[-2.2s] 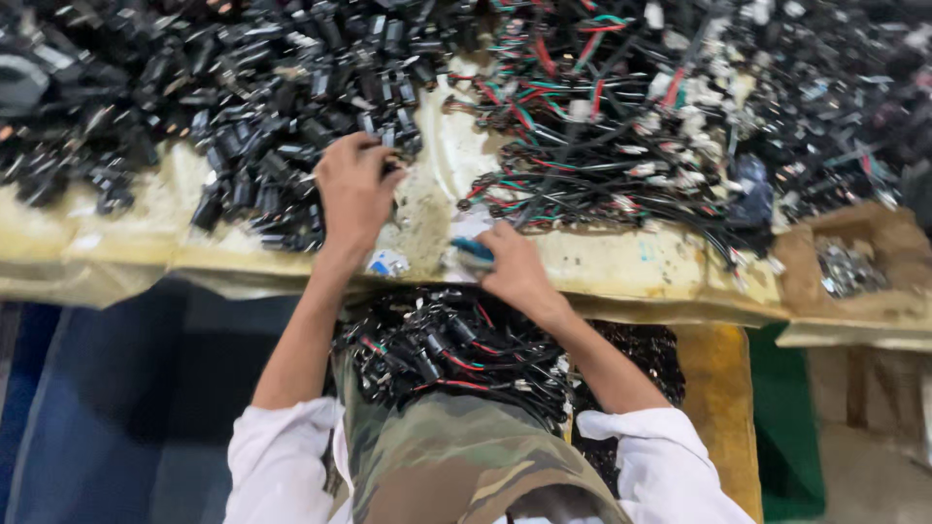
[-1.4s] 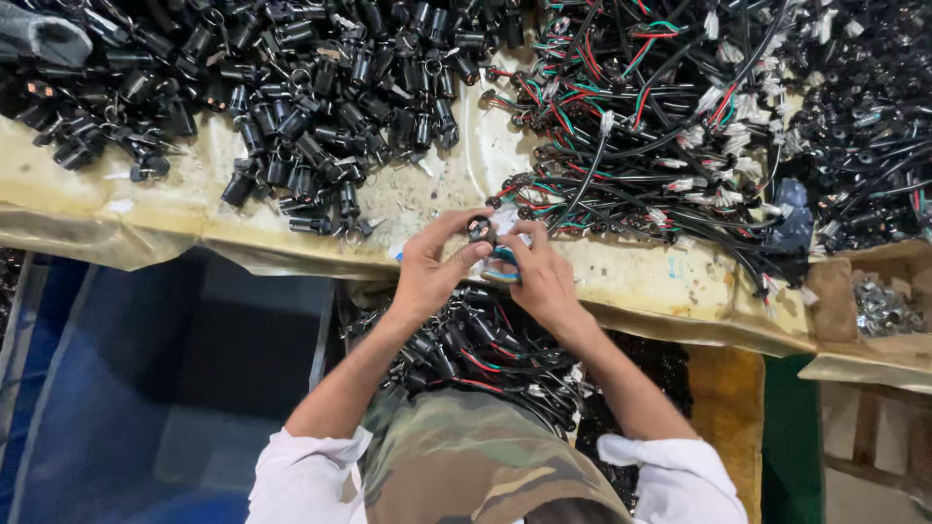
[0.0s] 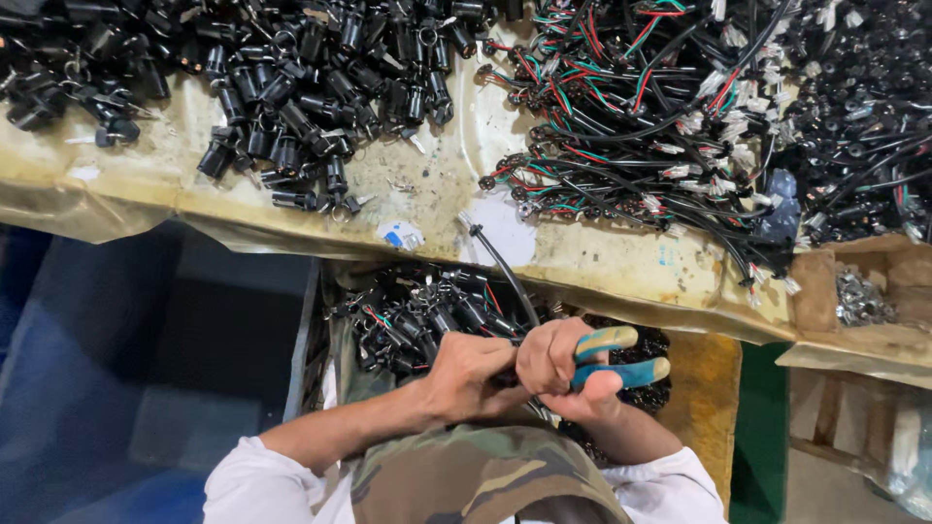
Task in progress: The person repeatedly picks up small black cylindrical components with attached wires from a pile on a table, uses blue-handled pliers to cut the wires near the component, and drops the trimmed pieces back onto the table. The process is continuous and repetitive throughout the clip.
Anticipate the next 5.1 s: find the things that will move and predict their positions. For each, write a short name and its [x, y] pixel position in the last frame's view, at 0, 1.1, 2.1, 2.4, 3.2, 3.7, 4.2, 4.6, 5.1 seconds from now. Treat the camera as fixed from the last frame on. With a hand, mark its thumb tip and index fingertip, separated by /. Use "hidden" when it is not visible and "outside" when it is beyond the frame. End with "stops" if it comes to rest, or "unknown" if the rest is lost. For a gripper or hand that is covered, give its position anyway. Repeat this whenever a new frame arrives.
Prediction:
blue-handled pliers: [604, 358] [502, 257] [568, 284] [652, 338] [531, 311] [617, 351] [479, 217] [484, 251] [494, 255]
black cylindrical key switch: hidden [458, 176] [461, 272] [490, 298] [485, 326] [514, 374] hidden hidden hidden
black cable with white connector: hidden [545, 189] [568, 208] [557, 220] [531, 246] [541, 278] hidden hidden hidden
black cable with white connector: hidden hidden [506, 195] [488, 165] stops
left hand: [533, 390]/[514, 371] [467, 188]/[456, 155] [461, 253]/[477, 273] [508, 320]/[510, 294] [500, 343]/[489, 326] [532, 395]/[516, 371] [460, 405]/[486, 368] [286, 226]/[288, 189] [466, 252]/[454, 211]
right hand: [618, 389]/[568, 377] [510, 276]/[508, 243] [536, 280]/[541, 272] [574, 305]/[583, 299] [496, 309]/[511, 301] [667, 384]/[590, 376] [450, 243]/[458, 208] [480, 259]/[487, 234] [478, 249]/[501, 243]

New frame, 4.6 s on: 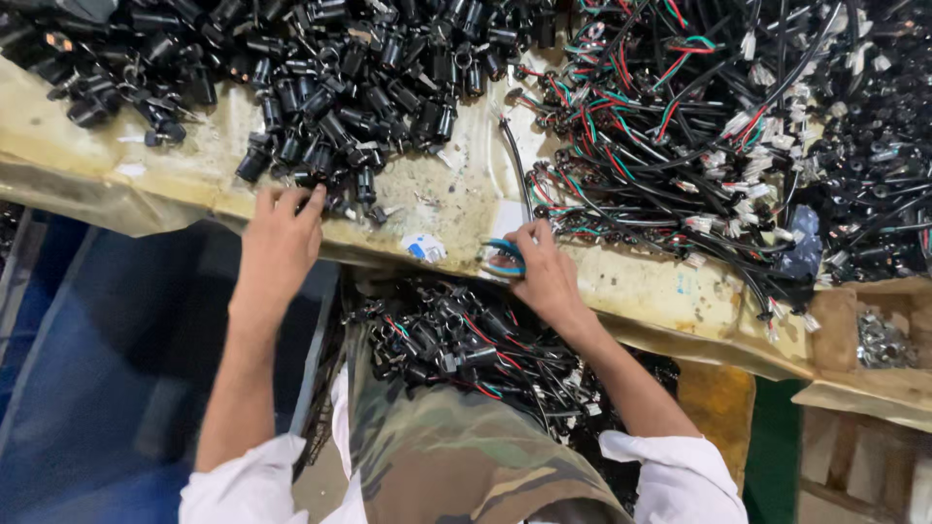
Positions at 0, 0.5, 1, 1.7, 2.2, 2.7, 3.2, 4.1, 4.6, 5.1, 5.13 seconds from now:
blue-handled pliers: [505, 258] [516, 262] [591, 307] [586, 306] [546, 303] [637, 356] [581, 170] [517, 257] [564, 327] [657, 355] [654, 355]
black cylindrical key switch: hidden [483, 234] [495, 262] [495, 279] [493, 315] [528, 378] hidden hidden hidden hidden hidden
black cylindrical key switch: [366, 185] [366, 185] [366, 185] [366, 185] [366, 185] [366, 185] [366, 185] [483, 259] [505, 329] [522, 360] [528, 367]
black cable with white connector: [518, 170] [521, 172] [535, 239] [529, 241] [497, 251] [531, 287] hidden hidden hidden hidden hidden
black cable with white connector: hidden hidden hidden hidden hidden hidden hidden [610, 210] [565, 252] [566, 275] [569, 279]
left hand: [318, 220]/[323, 185] [492, 256]/[483, 215] [498, 261]/[510, 242] [503, 286]/[513, 275] [511, 333]/[512, 314] [547, 403]/[533, 387] [478, 416]/[512, 382] [497, 279]/[489, 247] [523, 355]/[515, 330] [536, 372]/[533, 357] [539, 380]/[535, 363]
right hand: [501, 265]/[510, 241] [500, 255]/[523, 250] [541, 293]/[559, 289] [543, 303]/[551, 300] [503, 300]/[531, 284] [649, 384]/[596, 388] [576, 186]/[593, 172] [518, 274]/[521, 245] [541, 335]/[542, 323] [694, 399]/[620, 353] [701, 394]/[621, 358]

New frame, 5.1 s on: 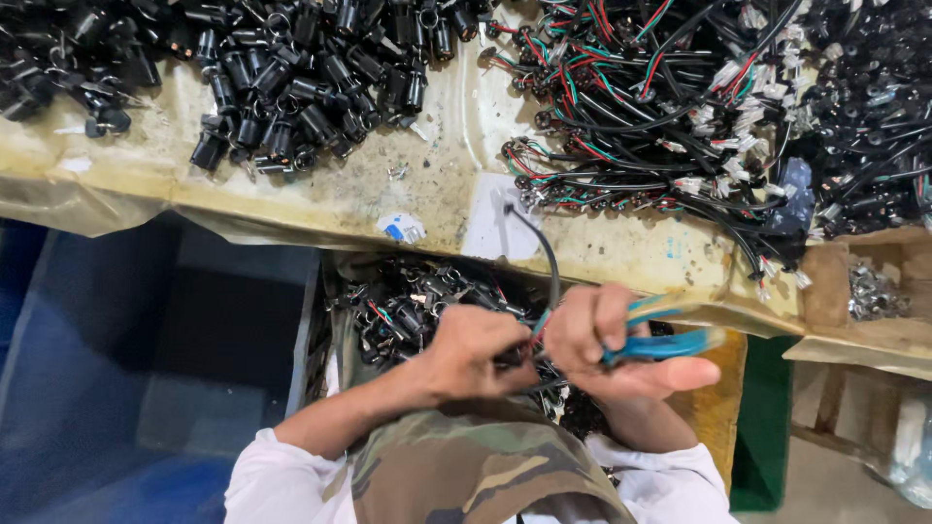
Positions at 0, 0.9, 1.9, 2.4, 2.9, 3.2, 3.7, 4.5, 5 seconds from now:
blue-handled pliers: [638, 333] [614, 205] [495, 241] [563, 316] [644, 341] [618, 347] [499, 195] [499, 239] [598, 318]
black cylindrical key switch: [511, 354] [446, 420] hidden hidden hidden hidden hidden hidden hidden
black cylindrical key switch: hidden hidden [451, 219] [489, 313] [506, 351] [513, 357] hidden hidden hidden
black cylindrical key switch: hidden hidden [426, 97] [426, 97] [426, 97] [426, 97] [426, 97] [452, 217] [485, 301]
black cable with white connector: [549, 259] [504, 429] hidden hidden hidden hidden hidden hidden hidden
black cable with white connector: hidden hidden hidden [532, 240] [508, 258] [523, 261] hidden hidden hidden
black cable with white connector: hidden hidden hidden hidden hidden hidden hidden [593, 180] [578, 232]
left hand: [525, 364]/[520, 347] [462, 452]/[474, 433] [438, 212]/[463, 190] [514, 338]/[516, 312] [517, 364]/[516, 340] [530, 371]/[522, 349] [457, 373]/[488, 354] [463, 221]/[474, 198] [501, 326]/[514, 292]
right hand: [686, 372]/[605, 338] [548, 205]/[570, 214] [504, 258]/[503, 231] [534, 318]/[547, 296] [687, 376]/[617, 342] [636, 375]/[584, 362] [508, 197]/[514, 184] [513, 256]/[508, 227] [536, 301]/[546, 291]

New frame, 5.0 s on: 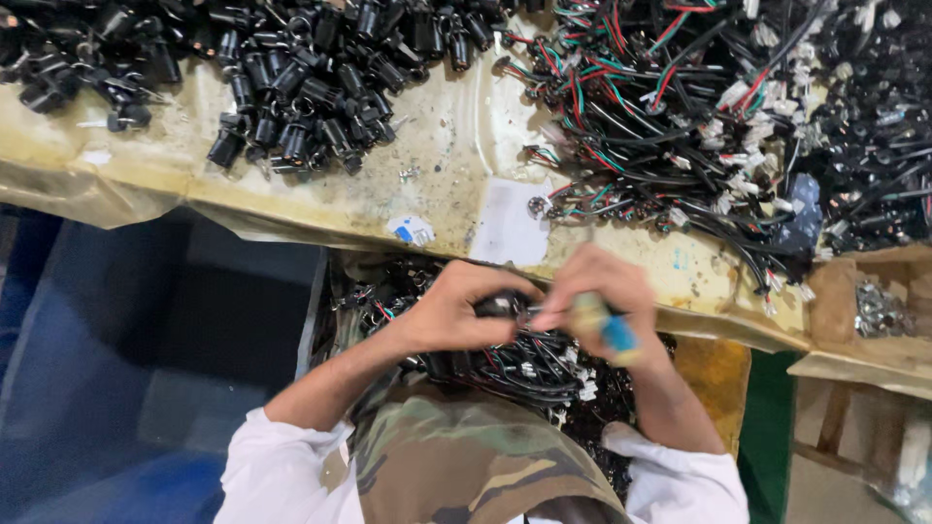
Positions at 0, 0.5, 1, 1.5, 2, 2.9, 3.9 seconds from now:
blue-handled pliers: [607, 326] [663, 359] [644, 271] [627, 180] [510, 240] [714, 250] [645, 354]
black cylindrical key switch: [499, 306] [504, 348] [495, 379] hidden hidden hidden hidden
black cylindrical key switch: hidden hidden hidden hidden [445, 196] [482, 266] [525, 377]
black cable with white connector: [588, 240] [519, 258] [528, 289] hidden hidden hidden hidden
black cable with white connector: hidden hidden hidden hidden hidden [659, 230] [570, 272]
left hand: [510, 332]/[523, 299] [522, 351]/[514, 332] [510, 395]/[500, 373] [385, 77]/[332, 79] [422, 169]/[467, 170] [512, 300]/[510, 262] [532, 392]/[518, 374]
right hand: [546, 308]/[556, 298] [685, 363]/[626, 350] [656, 277]/[610, 289] [547, 192]/[553, 192] [511, 258]/[518, 228] [656, 238]/[674, 238] [698, 395]/[618, 379]

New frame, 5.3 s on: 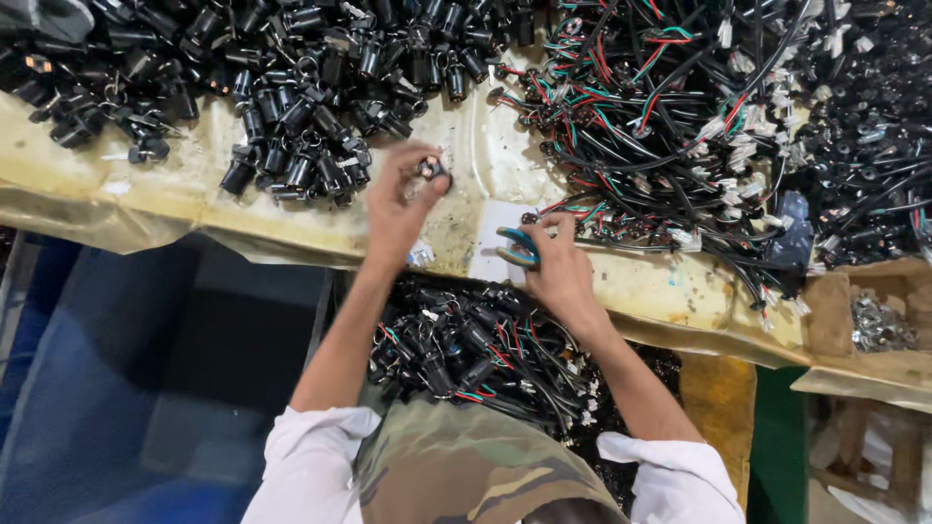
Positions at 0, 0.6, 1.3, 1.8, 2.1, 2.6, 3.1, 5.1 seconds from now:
blue-handled pliers: [520, 247] [665, 231] [537, 315] [538, 362] [555, 321] [627, 334] [628, 339] [542, 253]
black cylindrical key switch: [433, 172] [467, 257] [491, 329] [501, 367] [497, 320] [488, 300] [512, 310] hidden
black cable with white connector: hidden [624, 227] [510, 245] [515, 272] [523, 253] [547, 263] [574, 256] hidden
left hand: [441, 179]/[433, 156] [471, 236]/[483, 247] [511, 355]/[500, 333] [507, 405]/[513, 382] [517, 345]/[511, 322] [476, 294]/[505, 308] [514, 338]/[527, 302] [441, 175]/[437, 144]
right hand: [520, 260]/[524, 231] [626, 220]/[630, 218] [502, 338]/[513, 314] [516, 380]/[514, 356] [518, 308]/[529, 310] [589, 340]/[591, 321] [554, 323]/[574, 312] [541, 267]/[543, 242]

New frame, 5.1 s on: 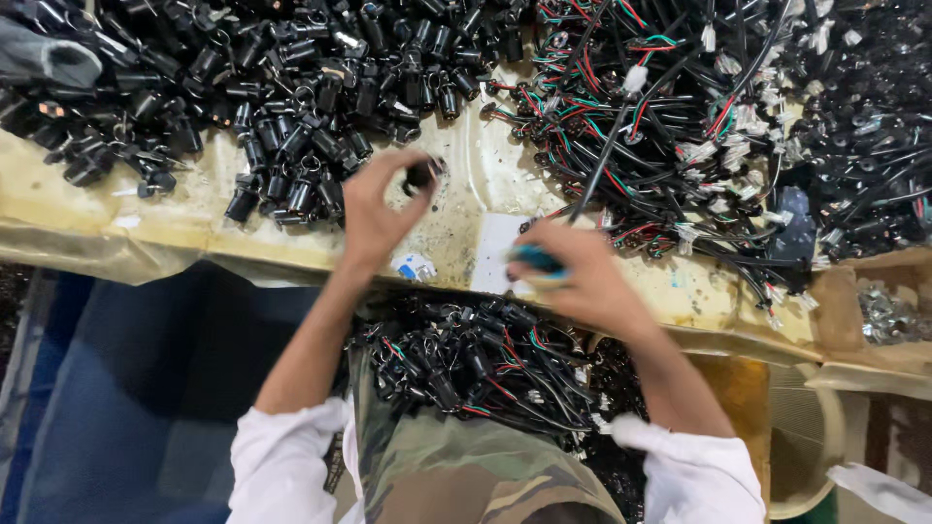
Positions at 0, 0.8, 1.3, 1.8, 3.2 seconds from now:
blue-handled pliers: [536, 262] [563, 283] [554, 342] [641, 349] [591, 217]
black cylindrical key switch: [422, 173] [487, 290] [509, 363] [534, 395] hidden
black cable with white connector: [600, 163] [591, 203] [528, 264] [546, 296] hidden
left hand: [432, 191]/[426, 162] [509, 313]/[507, 283] [526, 382]/[520, 361] [550, 408]/[537, 389] [513, 41]/outside
right hand: [536, 275]/[536, 251] [530, 289]/[544, 274] [523, 366]/[524, 342] [688, 379]/[615, 378] [580, 198]/[603, 185]

